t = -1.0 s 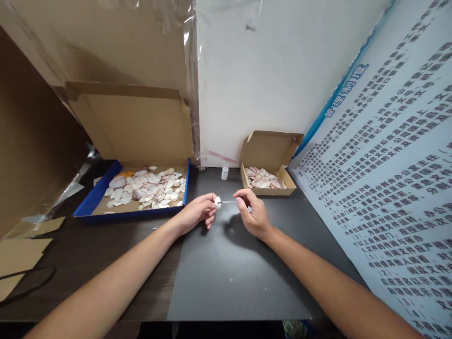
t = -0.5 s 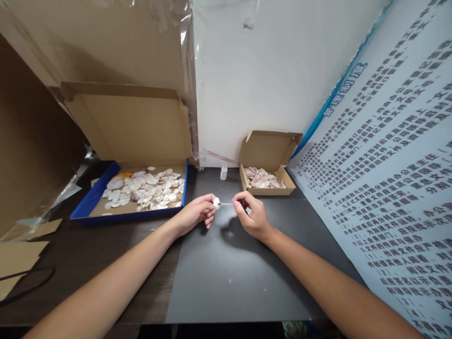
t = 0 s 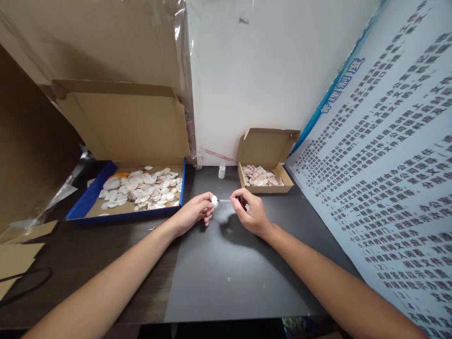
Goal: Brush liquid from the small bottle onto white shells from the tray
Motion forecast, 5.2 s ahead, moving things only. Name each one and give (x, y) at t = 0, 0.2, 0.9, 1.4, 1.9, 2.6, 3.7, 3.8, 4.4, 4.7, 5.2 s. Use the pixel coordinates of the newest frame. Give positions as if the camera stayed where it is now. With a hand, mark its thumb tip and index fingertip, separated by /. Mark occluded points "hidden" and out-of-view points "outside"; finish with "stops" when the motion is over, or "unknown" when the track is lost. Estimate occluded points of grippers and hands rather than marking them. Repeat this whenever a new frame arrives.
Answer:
white shell: hidden hidden hidden hidden hidden hidden (199, 189) (203, 192) (210, 200) stops
left hand: (216, 206)/(213, 206) (215, 205)/(212, 205) (171, 185)/(173, 190) unknown
right hand: (231, 201)/(230, 203) (230, 201)/(230, 203) (228, 203)/(229, 206) (228, 203)/(229, 207) (229, 201)/(230, 206) (229, 200)/(230, 204) (234, 195)/(233, 200) (236, 192)/(234, 198) (236, 195)/(234, 199) (229, 202)/(228, 204) (229, 204)/(227, 205)

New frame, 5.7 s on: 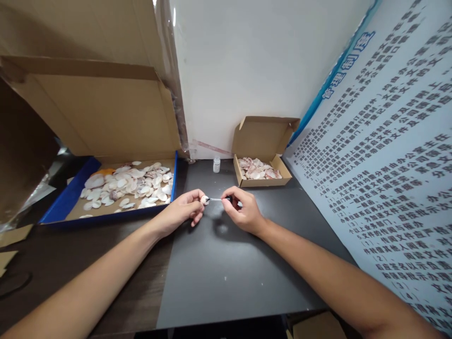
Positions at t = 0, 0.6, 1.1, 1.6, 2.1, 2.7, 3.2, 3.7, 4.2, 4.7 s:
right hand: (223, 201)/(222, 202) (228, 195)/(227, 197) (229, 192)/(228, 195) (226, 198)/(225, 199) (226, 200)/(226, 197) (226, 200)/(227, 198) (224, 201)/(225, 199) (223, 203)/(224, 200) (224, 202)/(224, 201) (226, 198)/(224, 197)

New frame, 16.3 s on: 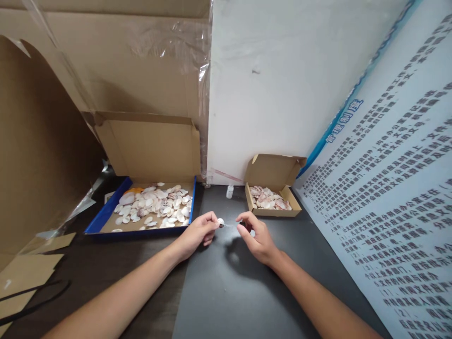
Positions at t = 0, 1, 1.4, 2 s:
small brush with black cap: (236, 224) (236, 225) (246, 225) (240, 226)
white shell: (220, 222) (222, 227) (249, 211) hidden
left hand: (222, 223)/(214, 226) (225, 226)/(219, 229) (246, 214)/(242, 218) (263, 208)/(264, 210)

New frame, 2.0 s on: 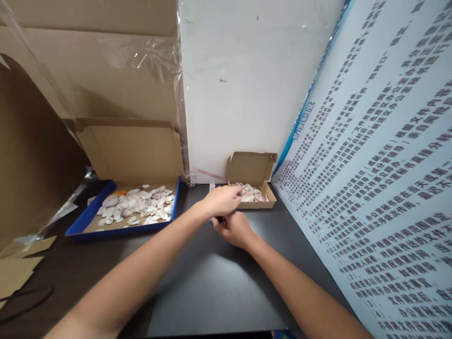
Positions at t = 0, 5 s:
left hand: (238, 200)/(240, 202) (217, 229)/(221, 226)
right hand: (216, 222)/(217, 223) (240, 277)/(223, 293)

